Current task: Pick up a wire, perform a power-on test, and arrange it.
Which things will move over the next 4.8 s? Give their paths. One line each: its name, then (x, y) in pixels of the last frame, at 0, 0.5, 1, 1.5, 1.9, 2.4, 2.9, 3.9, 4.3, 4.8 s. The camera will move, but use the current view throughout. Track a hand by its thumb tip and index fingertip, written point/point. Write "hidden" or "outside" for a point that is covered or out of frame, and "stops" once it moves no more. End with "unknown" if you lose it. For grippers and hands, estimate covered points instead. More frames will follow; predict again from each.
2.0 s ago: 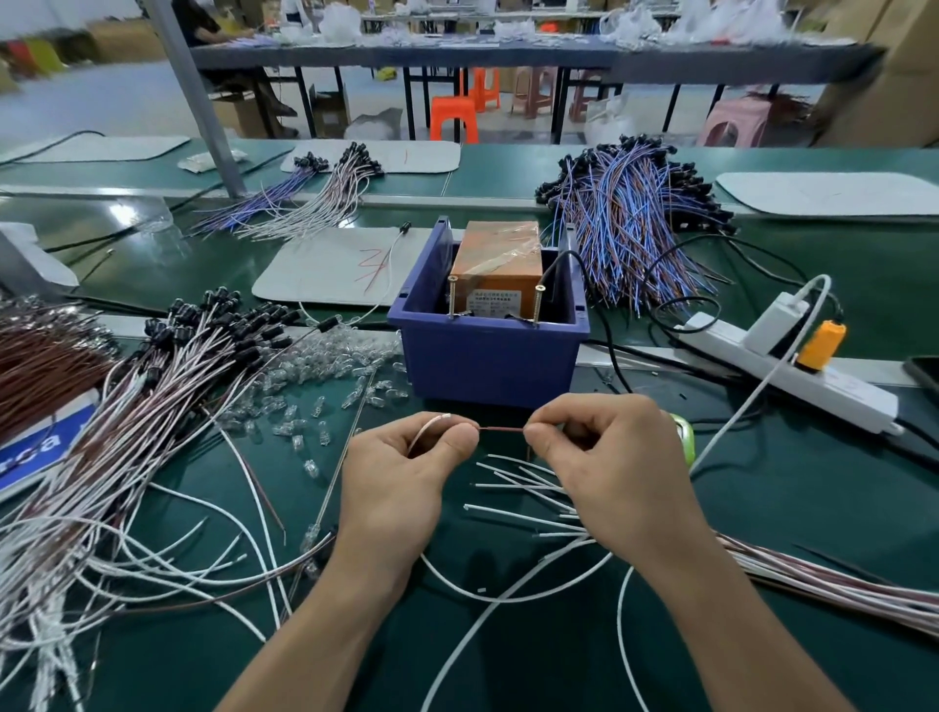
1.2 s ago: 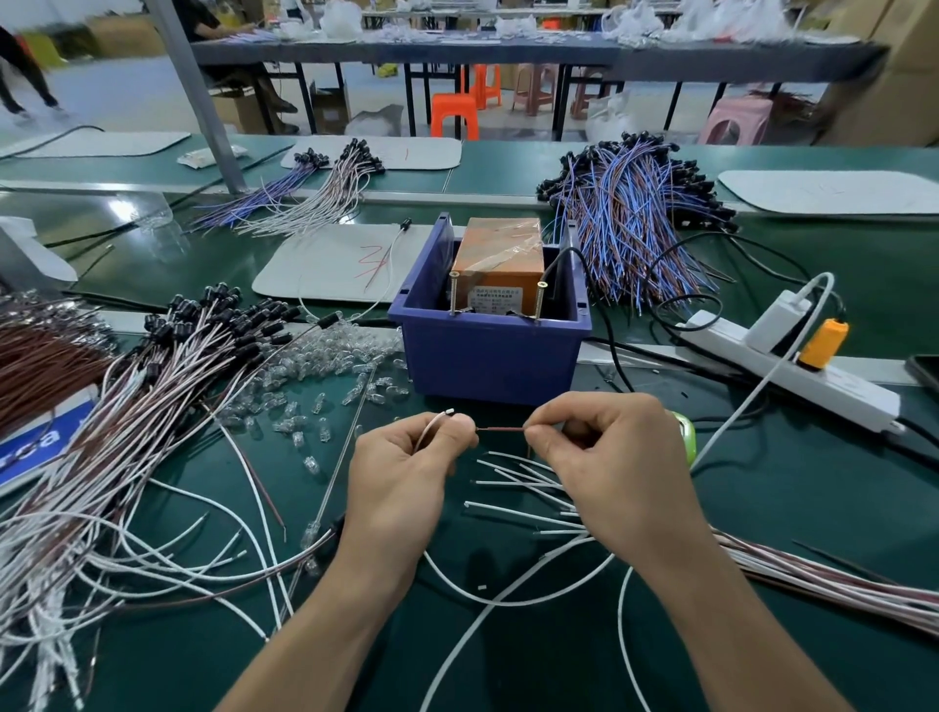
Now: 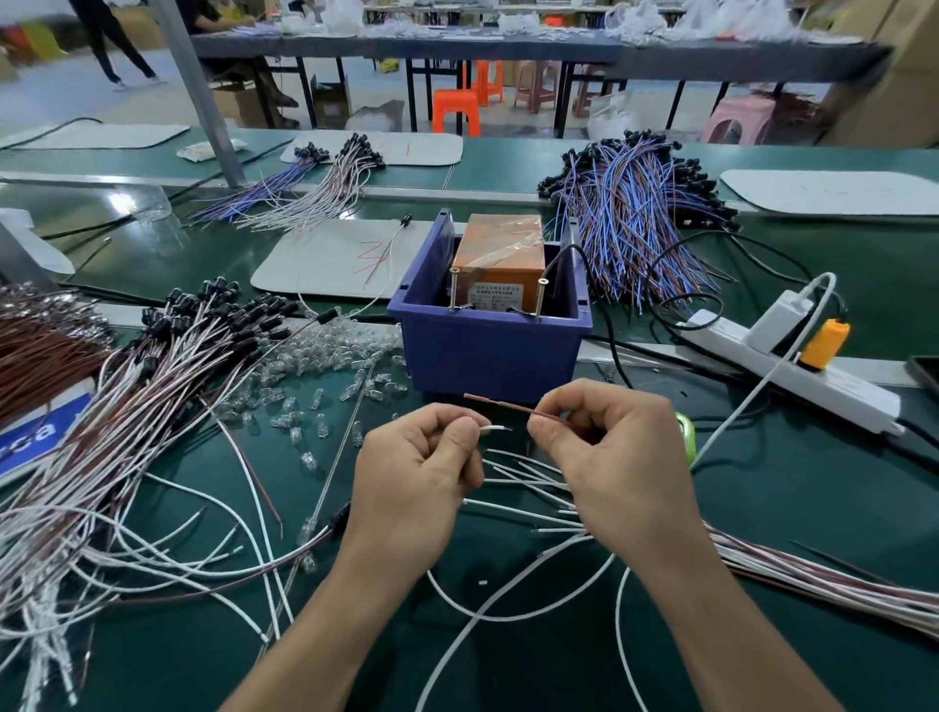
white and brown wire with black bulb socket: (506, 618) (498, 550) (486, 464) (485, 471) (508, 470) (512, 455) (511, 449) (563, 455) (674, 587) (793, 545)
left hand: (465, 417)/(492, 427) (412, 378)/(421, 399) (416, 278)/(409, 310) (415, 292)/(416, 311) (416, 287)/(417, 309) (416, 285)/(418, 309) (414, 283)/(416, 306) (449, 322)/(455, 337) (563, 443)/(546, 462) (762, 537)/(757, 545)
right hand: (528, 420)/(533, 434) (545, 405)/(550, 420) (561, 403)/(559, 430) (561, 400)/(559, 426) (575, 354)/(575, 374) (584, 316)/(582, 331) (585, 303)/(578, 326) (757, 624)/(752, 600) (843, 601)/(768, 547) (862, 588)/(829, 552)

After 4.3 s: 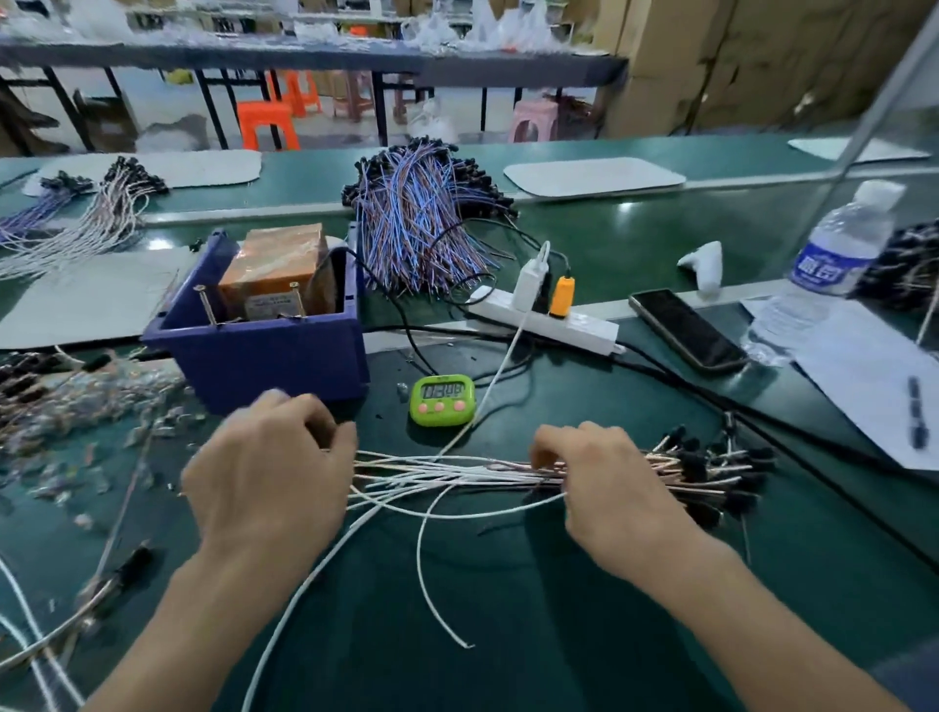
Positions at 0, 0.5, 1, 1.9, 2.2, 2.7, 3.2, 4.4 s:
white and brown wire with black bulb socket: (462, 515) (543, 453) (551, 463) hidden hidden hidden hidden hidden
white and brown wire with black bulb socket: (15, 663) (15, 663) (15, 663) (15, 663) (15, 663) (26, 660) (144, 432) (267, 408)
left hand: (352, 425)/(337, 445) (521, 454)/(520, 462) (484, 468)/(482, 442) outside outside outside (25, 507)/(36, 508) (220, 400)/(230, 407)
right hand: (581, 482)/(530, 461) (592, 469)/(563, 449) (677, 479)/(623, 446) (32, 499)/outside outside (109, 589)/(67, 622) (226, 405)/(199, 409) (286, 427)/(267, 440)

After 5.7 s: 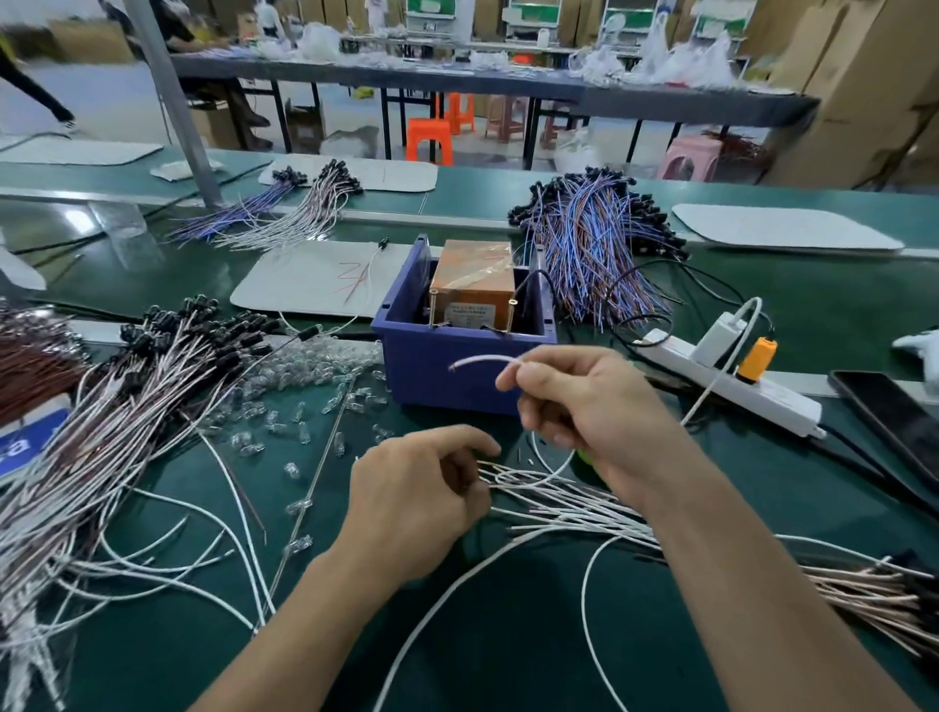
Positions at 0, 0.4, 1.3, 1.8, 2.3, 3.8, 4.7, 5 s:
white and brown wire with black bulb socket: (555, 471) (503, 492) (520, 492) (492, 531) (501, 470) (497, 464) (480, 524) (480, 480)
left hand: (485, 489)/(503, 443) (485, 442)/(473, 418) (512, 460)/(503, 422) (496, 436)/(496, 425) (408, 373)/(417, 381) (430, 350)/(441, 356) (417, 364)/(432, 373) (481, 370)/(485, 412)
right hand: (518, 372)/(502, 391) (494, 436)/(478, 439) (523, 410)/(507, 430) (501, 426)/(481, 413) (562, 387)/(546, 386) (554, 338)/(543, 358) (489, 362)/(468, 364) (499, 299)/(481, 293)

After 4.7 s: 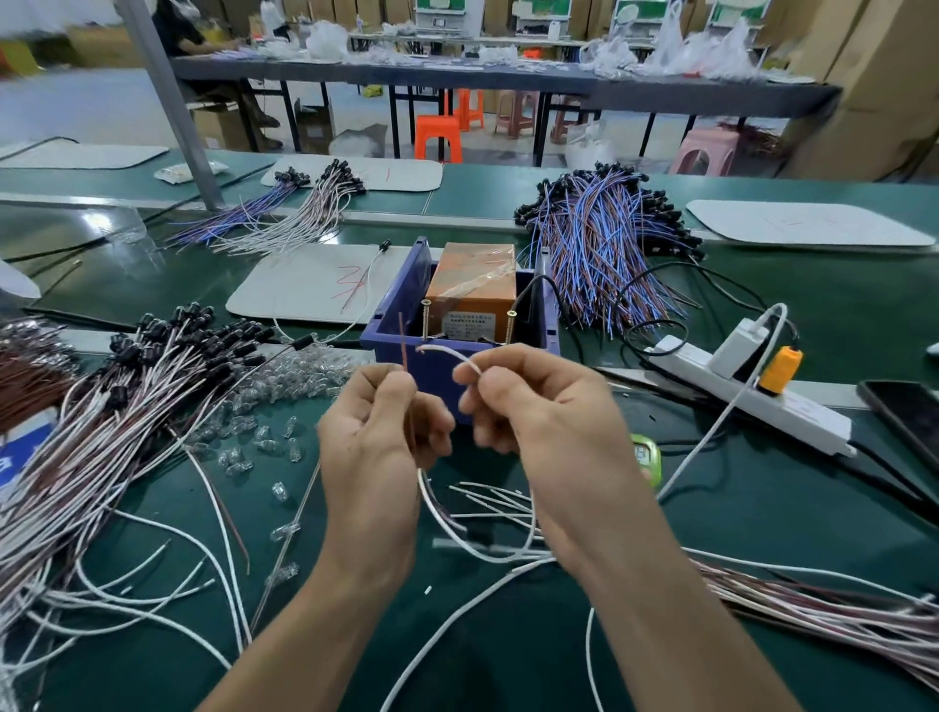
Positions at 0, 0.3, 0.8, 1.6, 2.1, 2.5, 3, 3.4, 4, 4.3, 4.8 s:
white and brown wire with black bulb socket: (477, 553) (476, 507) (358, 520) (639, 531) (700, 500) (685, 533) (685, 533) (685, 533) hidden hidden hidden
left hand: (407, 382)/(421, 393) (474, 392)/(478, 439) (244, 420)/(328, 481) (448, 426)/(473, 458) (490, 458)/(470, 436) (504, 458)/(483, 444) (417, 417)/(411, 443) (211, 467)/(186, 417) (137, 456)/(144, 458) (176, 431)/(161, 443) (170, 451)/(167, 459)
right hand: (484, 381)/(459, 386) (494, 313)/(471, 308) (401, 614)/(414, 486) (862, 610)/(861, 593) (917, 613)/(895, 584) (797, 608)/(796, 534) (736, 617)/(699, 537) (298, 485)/(272, 483) (228, 491)/(225, 498) (243, 492)/(234, 498) (231, 396)/(230, 435)

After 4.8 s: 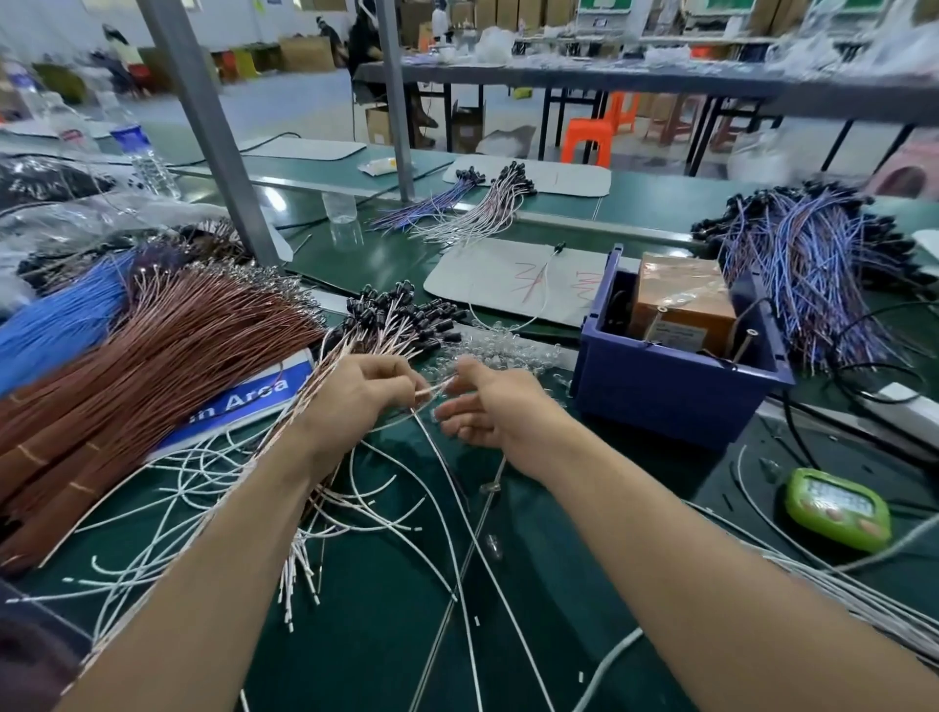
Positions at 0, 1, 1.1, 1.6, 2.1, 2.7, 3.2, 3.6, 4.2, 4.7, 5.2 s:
white and brown wire with black bulb socket: (403, 415) (441, 386) (468, 389) (613, 438) (690, 496) (697, 477) (677, 459) (681, 461) (707, 494) (667, 520) (709, 490)
left hand: (415, 400)/(420, 407) (397, 380)/(401, 373) (405, 387)/(407, 373) (662, 455)/(691, 368) (675, 497)/(715, 496) (681, 472)/(685, 456) (655, 458)/(669, 450) (671, 462)/(674, 442) (699, 498)/(707, 486) (713, 499)/(698, 464) (690, 493)/(705, 476)
right hand: (455, 365)/(447, 397) (489, 225)/(485, 278) (532, 202)/(525, 264) (781, 365)/(715, 407) (898, 493)/(890, 449) (734, 498)/(732, 482) (793, 485)/(777, 509) (726, 513)/(748, 531) (741, 494)/(748, 508) (746, 483)/(739, 473) (745, 485)/(725, 477)

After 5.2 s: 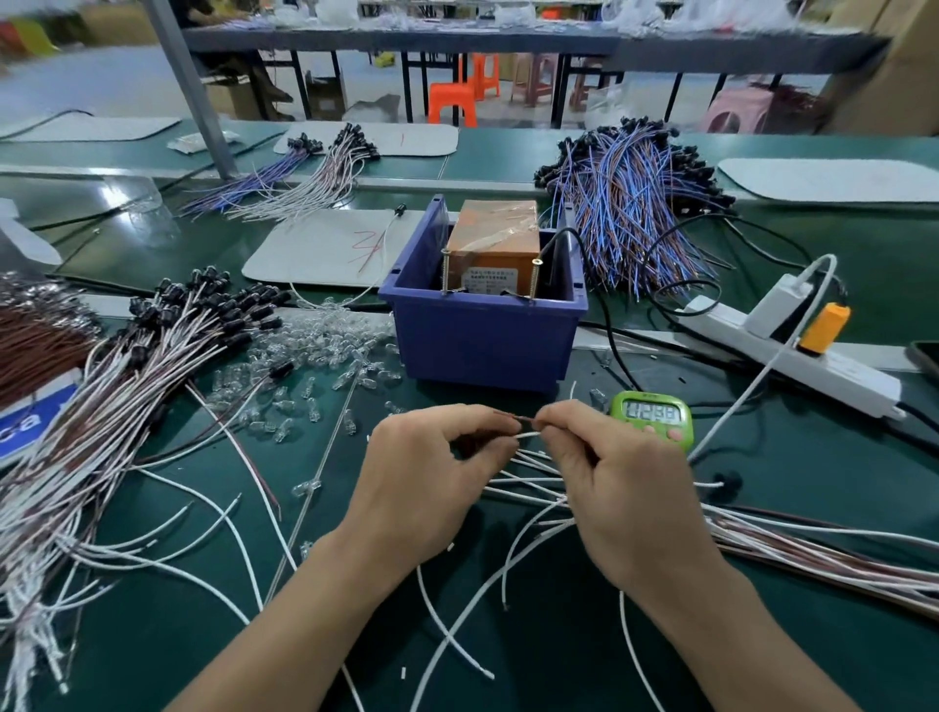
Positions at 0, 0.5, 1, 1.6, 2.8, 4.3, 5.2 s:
white and brown wire with black bulb socket: (522, 435) (546, 397) (653, 362) (650, 365) (598, 389) (529, 436) (521, 417)
left hand: (509, 441)/(519, 420) (441, 399)/(447, 400) (516, 450)/(524, 431) (498, 418)/(505, 414) (504, 411)/(507, 414) (411, 313)/(410, 310) (409, 297)/(410, 320)
right hand: (549, 421)/(533, 418) (668, 403)/(658, 394) (535, 427)/(522, 446) (546, 425)/(534, 427) (545, 429)/(537, 435) (614, 328)/(619, 343) (566, 304)/(572, 317)

